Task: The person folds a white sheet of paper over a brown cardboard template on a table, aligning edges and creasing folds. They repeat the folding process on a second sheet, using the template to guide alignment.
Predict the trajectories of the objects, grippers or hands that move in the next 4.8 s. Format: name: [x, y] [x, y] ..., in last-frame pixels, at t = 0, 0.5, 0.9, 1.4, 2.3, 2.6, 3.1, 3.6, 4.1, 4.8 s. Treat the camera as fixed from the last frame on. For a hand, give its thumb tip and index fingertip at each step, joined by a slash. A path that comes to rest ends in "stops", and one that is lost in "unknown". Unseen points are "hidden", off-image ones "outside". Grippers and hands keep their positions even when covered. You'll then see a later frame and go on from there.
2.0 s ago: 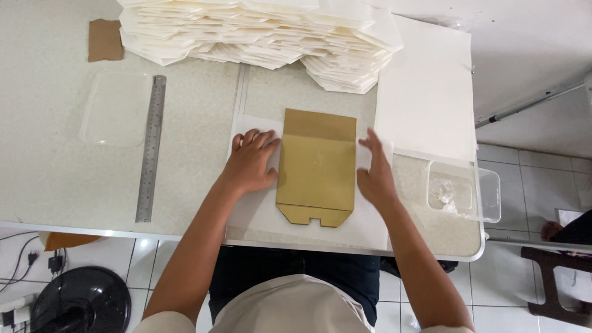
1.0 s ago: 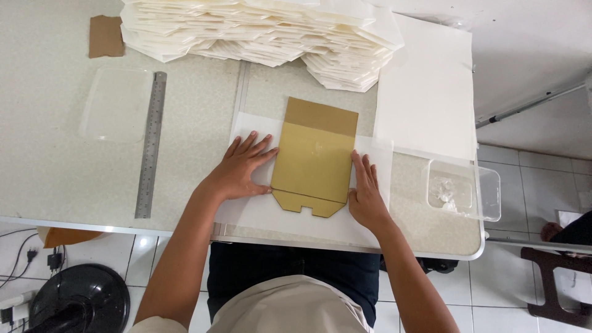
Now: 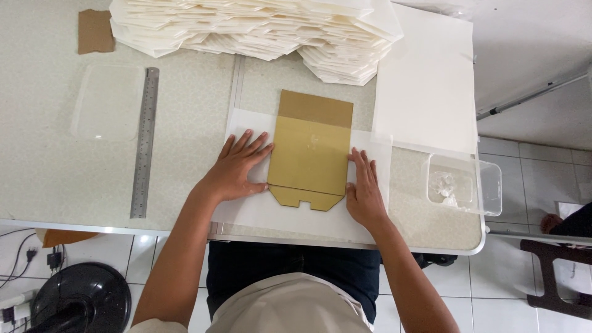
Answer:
white paper sheet: [304, 174] [304, 174] [303, 176] [303, 178] [307, 179] [308, 180] [316, 180] [326, 181] stops
left hand: [268, 189]/[273, 147] [263, 189]/[272, 147] [265, 190]/[271, 148] [266, 191]/[272, 149] [267, 164]/[259, 112] [261, 151]/[247, 118] [278, 154]/[271, 165] [309, 167]/[306, 171] [312, 169]/[305, 138] [324, 182]/[317, 148]
right hand: [353, 185]/[353, 149] [350, 186]/[351, 152] [351, 186]/[349, 153] [352, 185]/[348, 154] [334, 185]/[345, 151] stops

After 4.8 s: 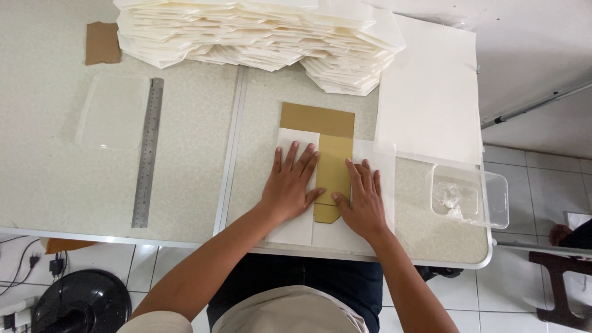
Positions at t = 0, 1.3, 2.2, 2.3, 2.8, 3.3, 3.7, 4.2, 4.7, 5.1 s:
left hand: [325, 188]/[318, 154] [321, 233]/[329, 196] [292, 209]/[303, 164] [280, 226]/[297, 166] [263, 244]/[271, 160] [272, 193]/[269, 126] [297, 178]/[280, 115] [315, 234]/[315, 157] [328, 161]/[306, 131] [315, 158]/[307, 132]
right hand: [336, 194]/[347, 160] [269, 128]/[275, 93] [271, 123]/[275, 91] [272, 121]/[277, 89] [272, 124]/[274, 92] [271, 122]/[277, 90] [286, 117]/[294, 88] [307, 114]/[318, 86] [339, 106]/[332, 87] [344, 134]/[358, 112]

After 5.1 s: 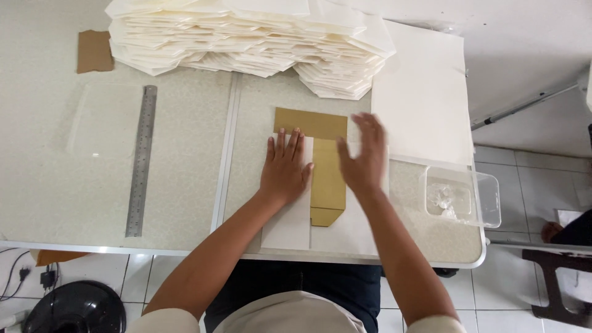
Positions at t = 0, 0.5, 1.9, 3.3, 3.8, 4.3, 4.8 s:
clear plastic glue tub: [461, 196] [462, 196] [445, 194] [437, 192] stops
left hand: [311, 163]/[302, 137] [306, 164]/[301, 136] [305, 166]/[303, 139] [295, 164]/[304, 139] stops
right hand: [339, 138]/[352, 116] [469, 200]/[487, 180] [447, 210]/[428, 199] [356, 186]/[336, 166] [328, 164]/[312, 151] [329, 165]/[312, 148] [330, 203]/[313, 190]

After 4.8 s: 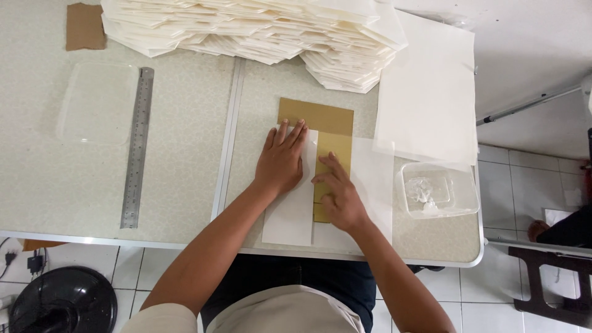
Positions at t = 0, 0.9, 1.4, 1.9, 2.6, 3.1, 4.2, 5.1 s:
brown cardboard template: [314, 161] [314, 161] [315, 160] [315, 159] [311, 142] stops
white paper sheet: [329, 189] [330, 188] [331, 188] [331, 187] [330, 169] stops
left hand: [296, 155]/[306, 130] [297, 157]/[307, 130] [298, 156]/[308, 130] [299, 156]/[308, 128] [296, 139]/[302, 112] stops
right hand: [330, 196]/[314, 183] [326, 197]/[311, 185] [328, 199]/[310, 187] [328, 237]/[307, 215] [317, 231]/[311, 205] [315, 236]/[309, 212] [300, 206]/[310, 188] [286, 184]/[310, 152]

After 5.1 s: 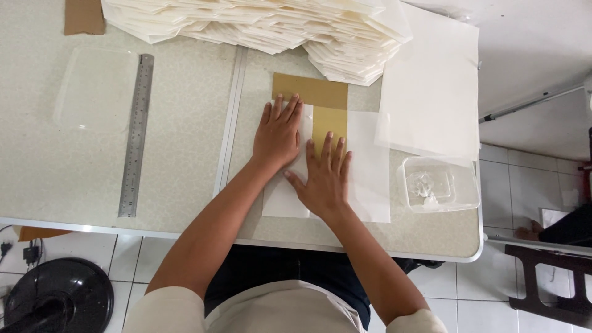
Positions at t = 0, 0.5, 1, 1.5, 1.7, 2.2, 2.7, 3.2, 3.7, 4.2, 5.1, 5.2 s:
right hand: [285, 174]/[310, 142] [282, 194]/[309, 158] [280, 173]/[308, 138] [276, 204]/[306, 161] [272, 242]/[303, 189] [290, 237]/[313, 196] [277, 229]/[307, 199] [281, 150]/[307, 119] [282, 174]/[309, 140] [282, 141]/[311, 104] [291, 164]/[313, 120] [284, 185]/[305, 141]

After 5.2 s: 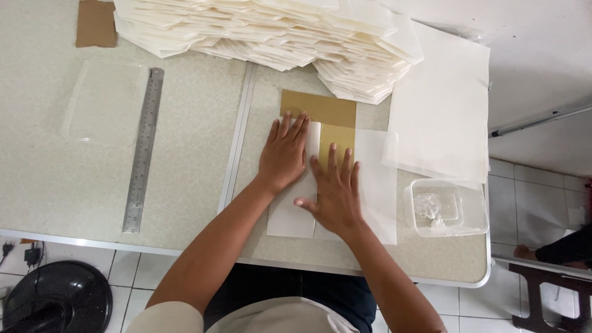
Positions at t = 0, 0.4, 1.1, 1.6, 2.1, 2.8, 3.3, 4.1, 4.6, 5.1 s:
brown cardboard template: [316, 153] [316, 153] [319, 153] [320, 154] [319, 155] [319, 155] [320, 155] [320, 155] [320, 154] [303, 159]
white paper sheet: [334, 182] [334, 183] [338, 182] [339, 183] [337, 184] [336, 184] [337, 184] [337, 183] [338, 183] [320, 188]
left hand: [301, 148]/[308, 120] [300, 148]/[308, 121] [310, 157]/[310, 122] [306, 151]/[311, 123] [305, 153]/[310, 124] [306, 151]/[309, 123] [307, 151]/[310, 123] [305, 153]/[309, 124] [308, 149]/[311, 120] [290, 155]/[295, 127]
right hand: [290, 203]/[313, 157] [290, 197]/[320, 153] [290, 206]/[324, 163] [284, 193]/[319, 150] [292, 178]/[327, 140] [291, 189]/[321, 144] [295, 198]/[325, 150] [279, 247]/[319, 199] [319, 236]/[353, 200] [362, 208]/[400, 177]

